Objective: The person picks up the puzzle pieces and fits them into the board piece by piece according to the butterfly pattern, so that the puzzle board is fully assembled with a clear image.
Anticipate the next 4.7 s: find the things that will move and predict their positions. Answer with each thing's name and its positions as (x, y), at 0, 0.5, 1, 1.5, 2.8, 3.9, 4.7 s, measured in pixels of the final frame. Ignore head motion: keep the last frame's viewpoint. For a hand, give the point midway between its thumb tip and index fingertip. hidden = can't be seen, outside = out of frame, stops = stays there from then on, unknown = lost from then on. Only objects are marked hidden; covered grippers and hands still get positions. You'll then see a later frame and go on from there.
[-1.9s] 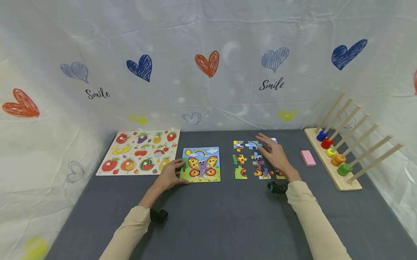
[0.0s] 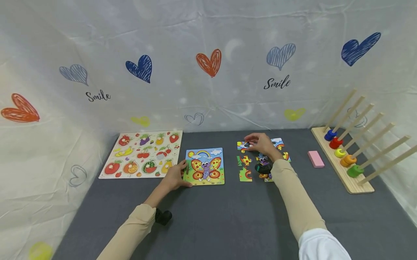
sun and sky puzzle piece: (242, 146) (240, 144) (241, 148) (239, 147) (204, 154) (194, 156) (193, 156)
right hand: (245, 145) (243, 143) (242, 146) (242, 144) (208, 154) (198, 157) (195, 155)

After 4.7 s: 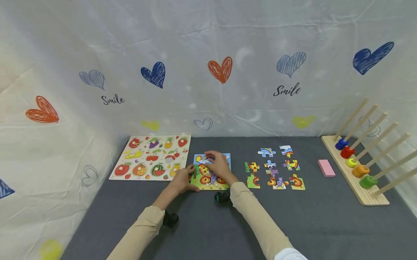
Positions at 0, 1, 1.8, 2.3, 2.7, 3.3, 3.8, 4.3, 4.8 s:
right hand: (203, 159) (202, 160) (203, 160) (208, 158) (224, 155) (258, 149) (272, 150) (269, 151) (268, 151)

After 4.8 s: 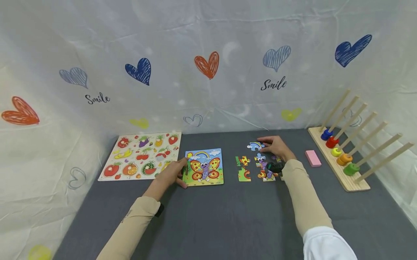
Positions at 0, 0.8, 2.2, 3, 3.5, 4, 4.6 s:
rainbow puzzle piece: (255, 146) (256, 145) (226, 148) (207, 154) (202, 156) stops
right hand: (258, 146) (258, 145) (230, 148) (212, 152) (207, 154) (204, 155) (203, 156)

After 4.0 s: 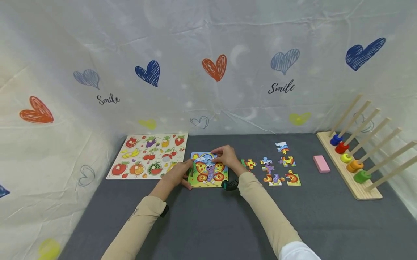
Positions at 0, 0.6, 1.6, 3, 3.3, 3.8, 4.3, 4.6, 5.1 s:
right hand: (210, 157) (209, 158) (210, 156) (237, 148) (254, 146) (282, 144) (286, 146) stops

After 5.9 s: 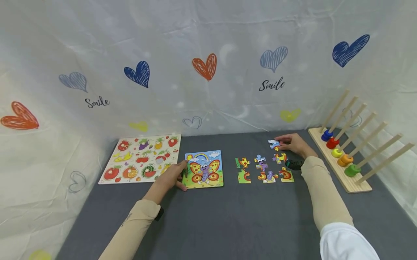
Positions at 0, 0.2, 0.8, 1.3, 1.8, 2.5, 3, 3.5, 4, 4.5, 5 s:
cloud corner puzzle piece: (274, 144) (274, 144) (271, 144) (258, 148) (240, 150) (219, 153) (214, 156) stops
right hand: (276, 143) (276, 143) (273, 144) (261, 147) (243, 150) (221, 153) (215, 157) (214, 157) (214, 157) (214, 156) (210, 157)

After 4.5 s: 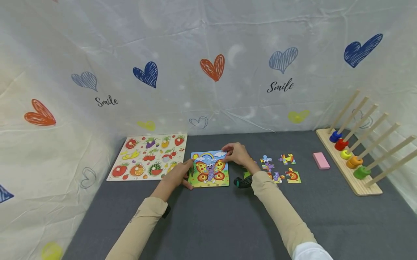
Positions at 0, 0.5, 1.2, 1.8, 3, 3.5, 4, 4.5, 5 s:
right hand: (220, 156) (216, 156) (218, 157) (217, 157) (246, 159) stops

